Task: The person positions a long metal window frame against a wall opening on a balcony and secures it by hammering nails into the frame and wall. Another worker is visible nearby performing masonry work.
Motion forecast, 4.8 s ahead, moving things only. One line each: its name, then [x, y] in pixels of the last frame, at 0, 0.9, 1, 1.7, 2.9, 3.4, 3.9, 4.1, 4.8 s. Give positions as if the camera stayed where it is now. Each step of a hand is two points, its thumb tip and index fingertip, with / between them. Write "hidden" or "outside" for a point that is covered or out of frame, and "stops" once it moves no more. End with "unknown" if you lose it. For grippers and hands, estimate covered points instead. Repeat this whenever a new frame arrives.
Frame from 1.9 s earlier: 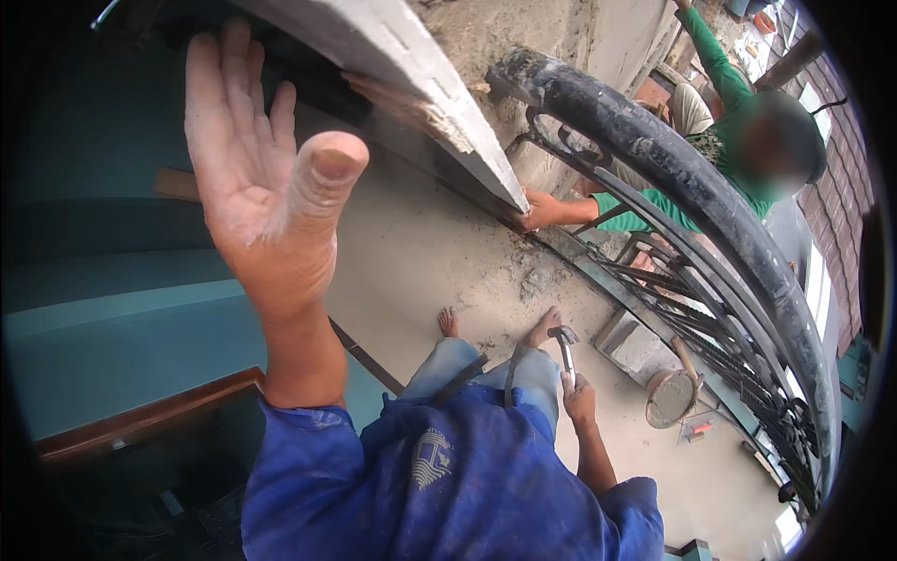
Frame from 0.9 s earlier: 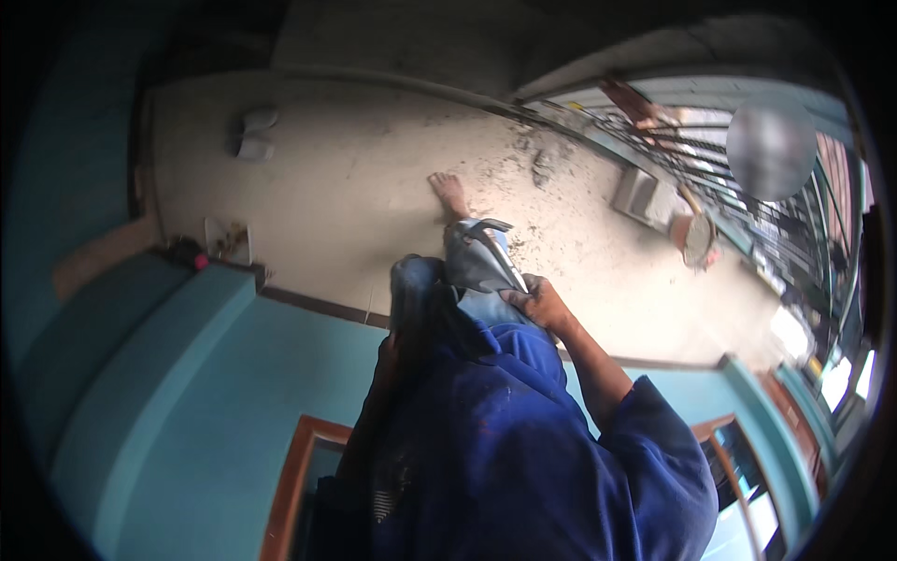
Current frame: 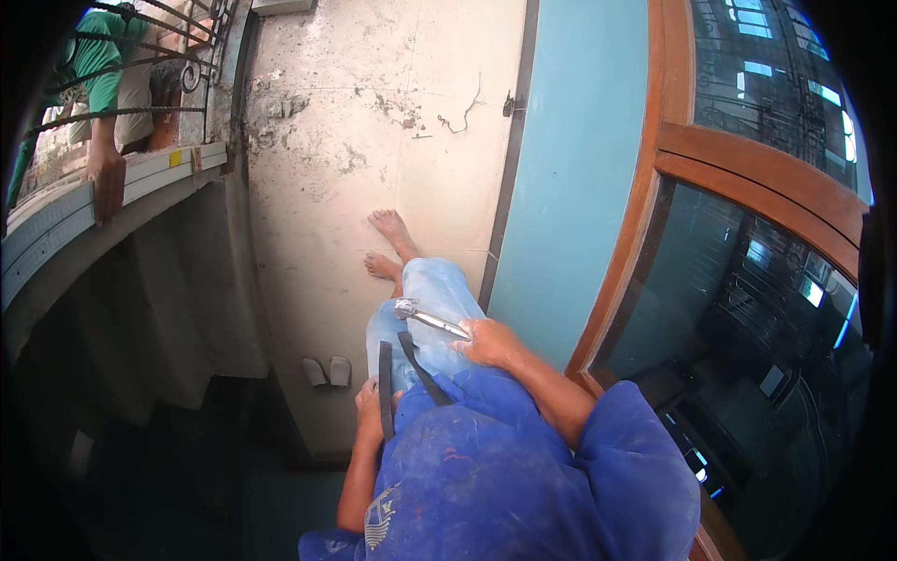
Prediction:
steel claw hammer: [446, 327] [442, 239] [442, 238] [344, 247] [250, 238] [242, 227] [232, 219] [233, 218] [230, 199]
small metal nail: hidden [431, 144] [432, 144] [243, 208] [210, 151] [212, 159] [212, 165] stops
left hand: [395, 395]/[388, 383] [423, 145]/[423, 146] [423, 146]/[422, 147] [251, 207]/[251, 205] [213, 158]/[208, 161] [214, 168]/[212, 167] stops
right hand: [456, 346]/[464, 332] [432, 247]/[434, 251] [431, 247]/[433, 251] [331, 251]/[333, 260] [247, 238]/[234, 248] [238, 227]/[224, 237] [230, 219]/[217, 231] [230, 216]/[217, 227] [229, 198]/[215, 212]

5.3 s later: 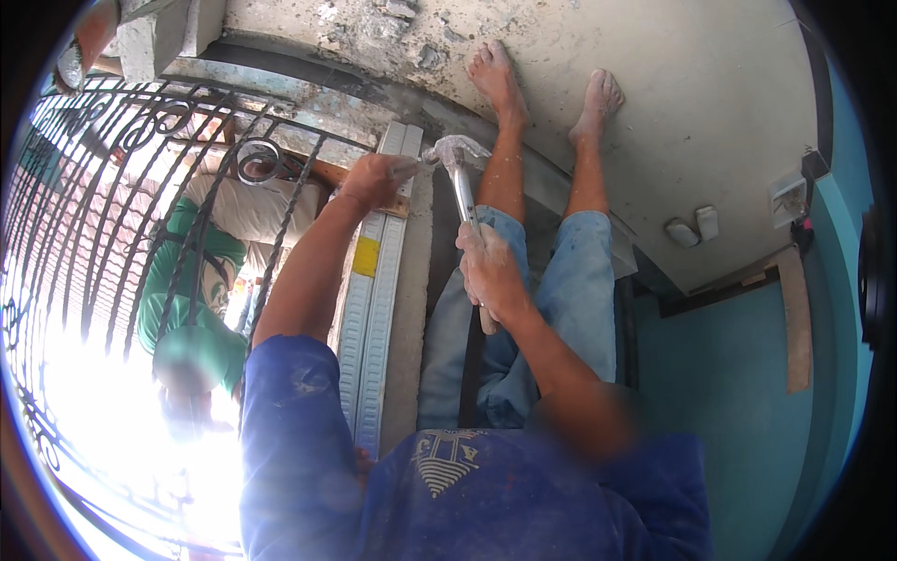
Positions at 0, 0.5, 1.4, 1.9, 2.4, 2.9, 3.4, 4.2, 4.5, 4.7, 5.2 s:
steel claw hammer: [468, 216] [493, 262] [475, 299] [470, 314] [458, 329] [463, 335] [463, 336] [456, 327] [459, 335] [467, 328] [459, 326]
small metal nail: [412, 164] [396, 201] [378, 244] [372, 264] [368, 276] [371, 281] [373, 279] [373, 282] [370, 279] stops
left hand: [411, 176]/[410, 165] [401, 211]/[406, 203] [388, 253]/[390, 243] [380, 277]/[385, 266] [382, 281]/[384, 272] [382, 286]/[387, 274] [381, 286]/[388, 275] [381, 291]/[386, 283] [380, 287]/[386, 280] [377, 286]/[386, 278] [365, 284]/[383, 275]
right hand: [466, 223]/[464, 252] [492, 274]/[483, 296] [470, 330]/[476, 336] [472, 345]/[479, 352] [461, 357]/[473, 355] [457, 363]/[473, 359] [466, 357]/[479, 359] [465, 353]/[478, 357] [462, 361]/[480, 360] [468, 356]/[480, 357] [467, 350]/[477, 352]

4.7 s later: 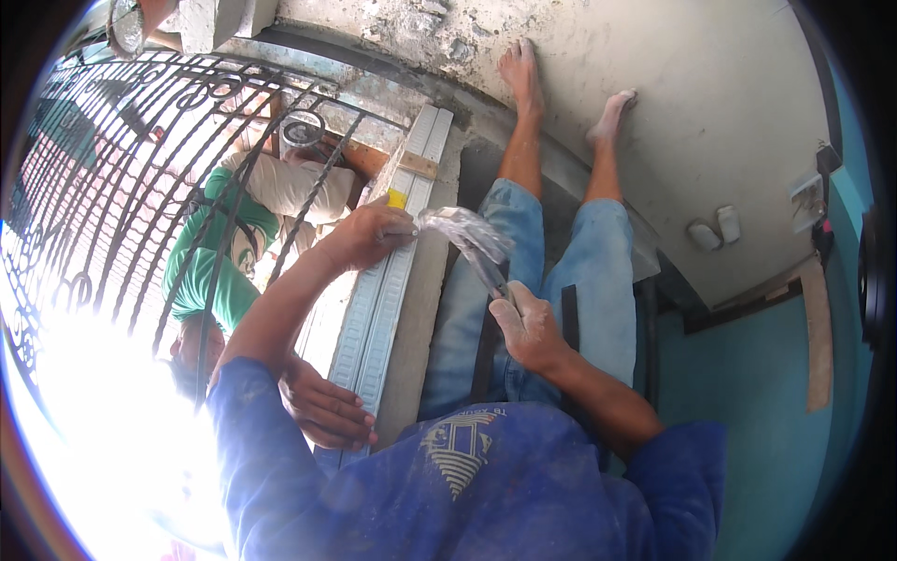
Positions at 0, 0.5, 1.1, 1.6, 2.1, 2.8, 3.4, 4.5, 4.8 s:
steel claw hammer: [492, 276] [484, 277] [475, 275] [486, 264] [541, 236] [508, 271] [488, 245] [631, 305] [533, 253]
left hand: [406, 241]/[415, 233] [394, 239]/[413, 232] [391, 240]/[414, 233] [388, 241]/[418, 235] [390, 237]/[416, 229] [383, 213]/[389, 211] stops
right hand: [492, 302]/[503, 309] [490, 300]/[500, 308] [484, 297]/[490, 303] [499, 296]/[508, 308] [505, 307]/[514, 301] [491, 306]/[497, 309] [489, 277]/[506, 282] [517, 303]/[523, 308] [514, 297]/[523, 299]

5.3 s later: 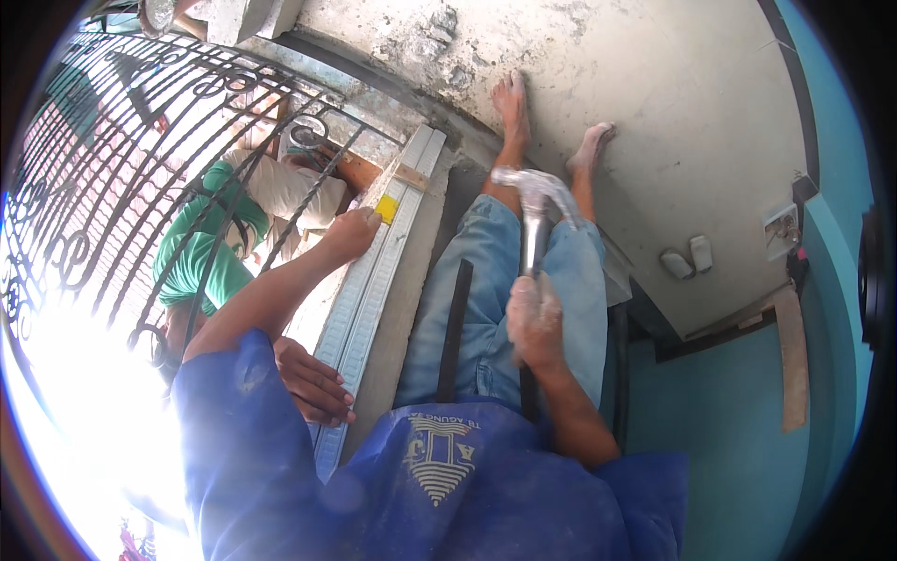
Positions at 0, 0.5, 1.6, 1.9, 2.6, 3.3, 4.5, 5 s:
steel claw hammer: [531, 261] [591, 276] [763, 258] [828, 175] hidden hidden outside outside
left hand: [376, 217]/[372, 215] [385, 217]/[373, 219] [477, 186]/[459, 171] [558, 198]/[541, 192] [639, 139]/[622, 135] [678, 32]/[654, 59] unknown
right hand: [518, 283]/[516, 295] [588, 291]/[576, 312] [759, 262]/[751, 289] [822, 185]/[826, 206] unknown

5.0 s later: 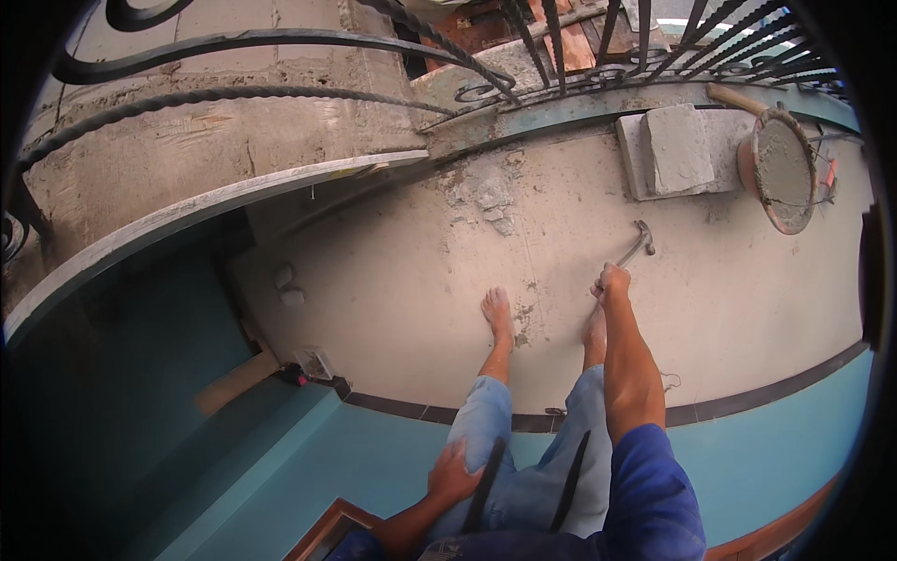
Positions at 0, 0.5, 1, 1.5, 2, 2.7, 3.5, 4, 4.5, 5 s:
steel claw hammer: [626, 257] [556, 290] [469, 292] [353, 211] hidden hidden hidden hidden hidden hidden
left hand: [489, 465]/[458, 438] [484, 463]/[457, 436] [472, 457]/[455, 440] [456, 449]/[448, 434] [446, 440]/[441, 423] [374, 400]/[382, 393] [306, 330]/[318, 327] [316, 345]/[329, 342] [321, 365]/[338, 357] [404, 402]/[413, 400]
right hand: [605, 265]/[607, 266] [555, 309]/[562, 311] [473, 307]/[489, 305] [365, 223]/[373, 211] [565, 402]/[584, 399] [578, 476]/[586, 462] [513, 442]/[528, 426] [519, 433]/[539, 411] unknown

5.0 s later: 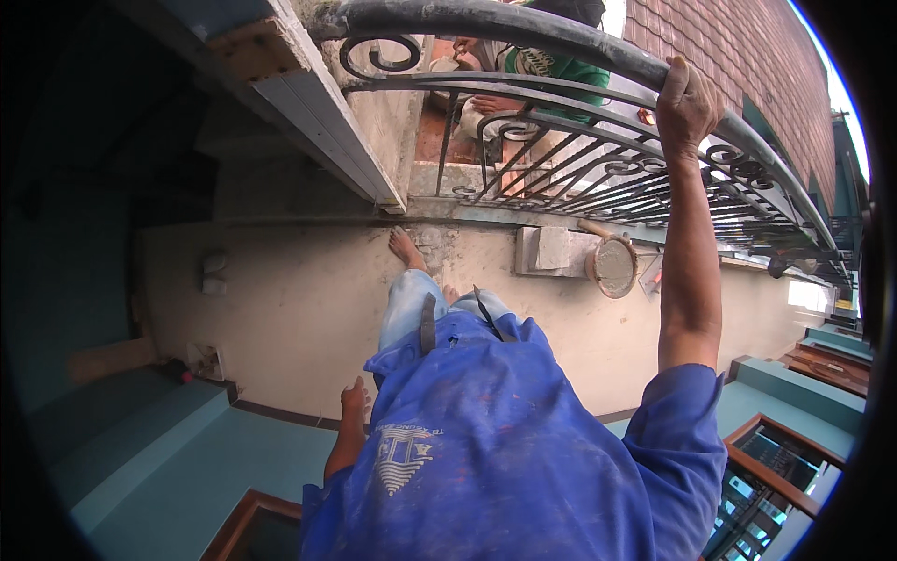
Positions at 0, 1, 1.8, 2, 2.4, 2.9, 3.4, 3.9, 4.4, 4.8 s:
left hand: [360, 372]/[358, 378] [359, 349]/[360, 351] [339, 321]/[337, 323] [336, 306]/[333, 308] [339, 289]/[335, 289] [368, 266]/[362, 268] [469, 273]/[458, 272] [621, 347]/[609, 335] [651, 357]/[642, 335] [650, 383]/[639, 362]
right hand: [673, 62]/[670, 63] [672, 64]/[667, 62] [659, 57]/[655, 67] [653, 54]/[652, 67] [648, 50]/[649, 63] [621, 134]/[641, 123] [538, 424]/[532, 422] [627, 413]/[621, 410] [645, 400]/[639, 400] [645, 336]/[639, 340]

